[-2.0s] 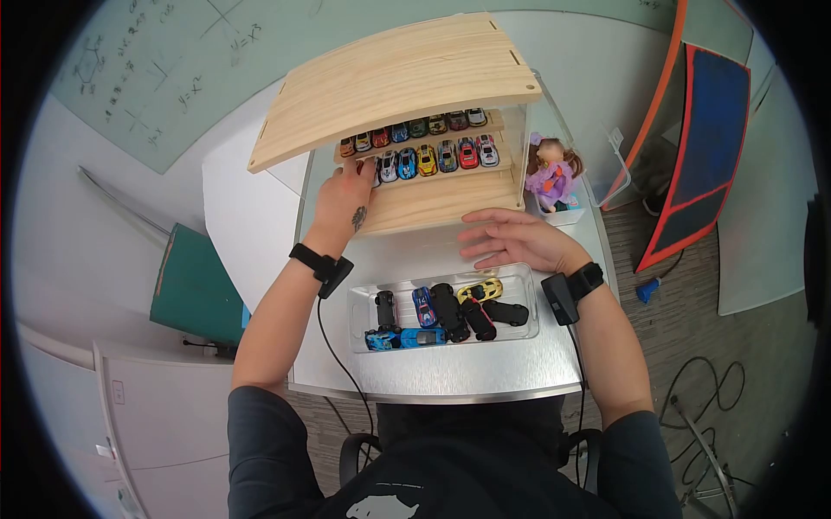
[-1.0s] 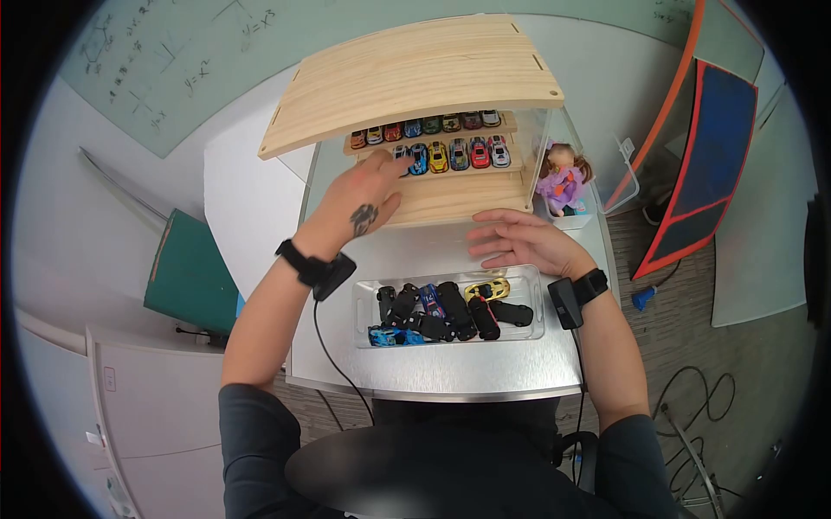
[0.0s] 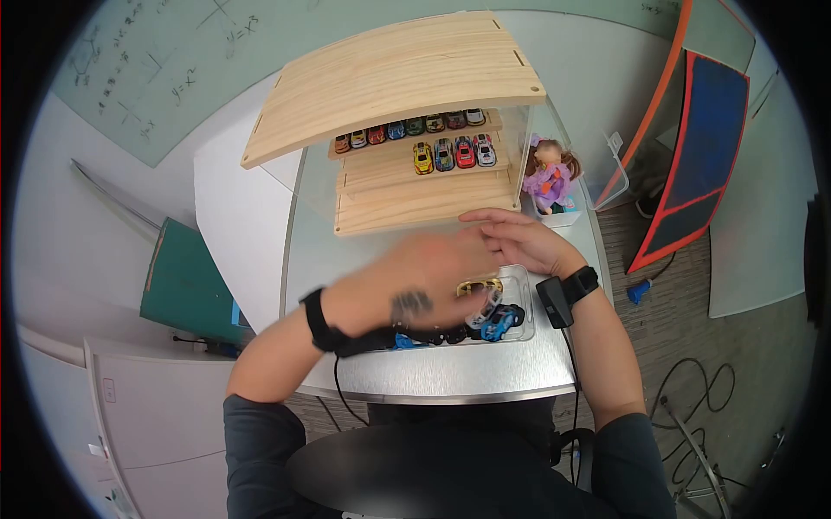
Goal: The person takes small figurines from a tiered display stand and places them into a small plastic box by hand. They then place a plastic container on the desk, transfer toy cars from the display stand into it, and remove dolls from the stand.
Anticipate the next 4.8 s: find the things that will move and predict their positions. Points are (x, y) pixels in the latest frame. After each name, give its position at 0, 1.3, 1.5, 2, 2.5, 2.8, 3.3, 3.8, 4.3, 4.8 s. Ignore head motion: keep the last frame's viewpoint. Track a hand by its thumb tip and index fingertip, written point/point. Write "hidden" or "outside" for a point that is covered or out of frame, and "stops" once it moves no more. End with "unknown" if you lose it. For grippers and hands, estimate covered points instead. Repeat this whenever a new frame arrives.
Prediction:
bright red toy car: (464, 152) (464, 152) (464, 152) (458, 233) (449, 327) (437, 315) stops
white toy car with red trim: (484, 151) (484, 151) (484, 151) (487, 160) (462, 244) (444, 298) (444, 298) (444, 298) hidden hidden
black and red toy car: (456, 119) (456, 119) (456, 119) (456, 119) (456, 119) (456, 119) (453, 118) (462, 131) (462, 300) (462, 300)
left hand: (479, 292)/(494, 268) (395, 322)/(405, 306) (451, 251)/(466, 219) (470, 184)/(484, 166) (448, 326)/(459, 299) (362, 254)/(370, 250) (348, 244)/(357, 242) (360, 249)/(368, 248) stops

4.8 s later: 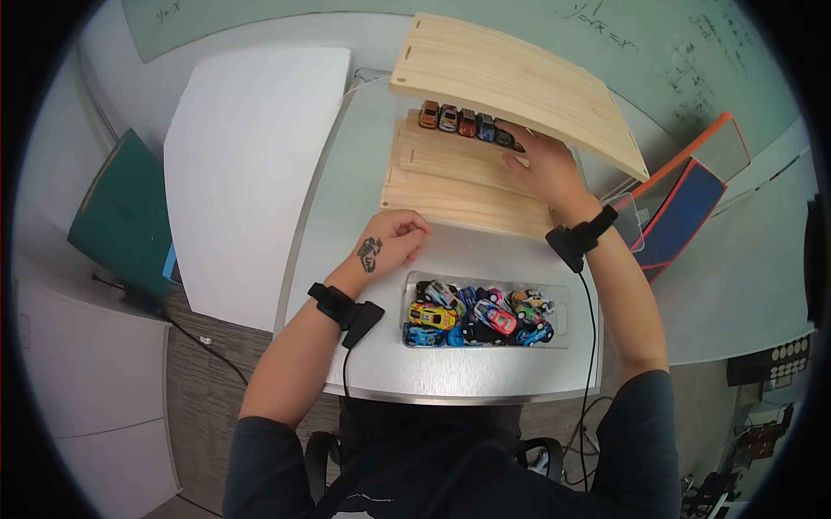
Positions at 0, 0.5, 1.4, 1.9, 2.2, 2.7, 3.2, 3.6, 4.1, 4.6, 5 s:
orange toy car: (428, 114) (428, 114) (428, 114) (428, 114) (428, 114) (428, 114) (428, 114) (428, 114) (428, 114) (427, 119) (533, 255)
silver and yellow toy car: (448, 118) (448, 118) (448, 118) (448, 118) (448, 118) (448, 118) (448, 118) (448, 118) (448, 118) (439, 110) (505, 249)
dark red toy car: (466, 123) (466, 123) (466, 123) (466, 123) (466, 123) (468, 124) (473, 137) (466, 328) (475, 334) stops
dark blue toy car: (486, 127) (486, 127) (486, 127) (482, 132) (484, 124) (483, 146) (478, 218) (468, 295) stops
green toy car: (503, 135) (505, 136) (426, 335) stops
black and yellow toy car: (517, 143) (517, 141) (463, 307) stops
right hand: (510, 160)/(504, 124) (516, 149)/(515, 125) (486, 311)/(467, 306) (473, 136)/(472, 106) (482, 141)/(480, 124) (475, 147)/(474, 111) (485, 150)/(486, 139) (503, 327)/(479, 310) (476, 197)/(456, 181) (438, 133)/(429, 113) (530, 270)/(511, 242)

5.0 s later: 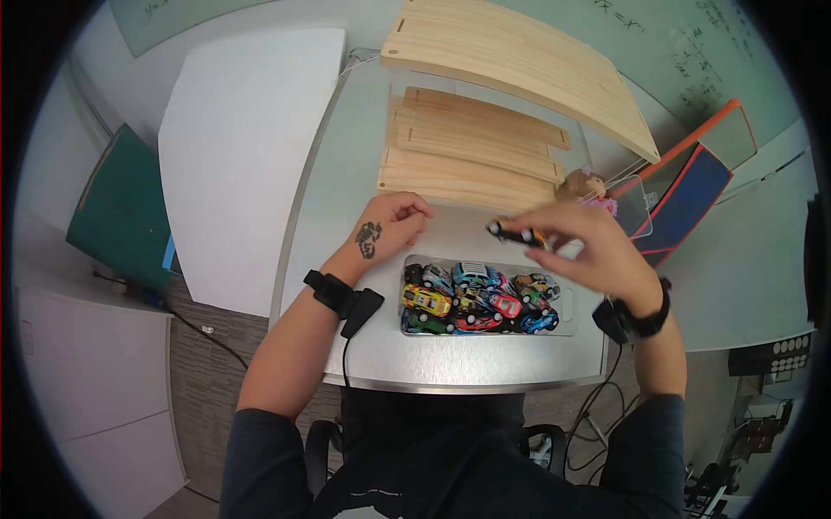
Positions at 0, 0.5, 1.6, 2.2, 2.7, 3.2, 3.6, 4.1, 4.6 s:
orange toy car: (539, 239) (538, 322) stops
silver and yellow toy car: (509, 232) (534, 283) (534, 283) (534, 283) (534, 283) hidden hidden hidden hidden
doll in pink dress: hidden hidden hidden hidden (469, 101) (513, 247) (518, 246) stops
left hand: (420, 218)/(426, 221) (420, 216)/(428, 218) (421, 217)/(427, 220) (413, 211)/(421, 213) (418, 213)/(421, 215) (417, 210)/(425, 215) (417, 197)/(423, 206) (414, 205)/(421, 211) (437, 227)/(434, 215)
right hand: (536, 255)/(515, 225) (572, 323)/(560, 310) (484, 91)/(487, 85) (484, 130)/(470, 107) (476, 100)/(475, 98) (534, 246)/(536, 258) (561, 253)/(550, 241) (557, 250)/(549, 230) (557, 252)/(552, 231)

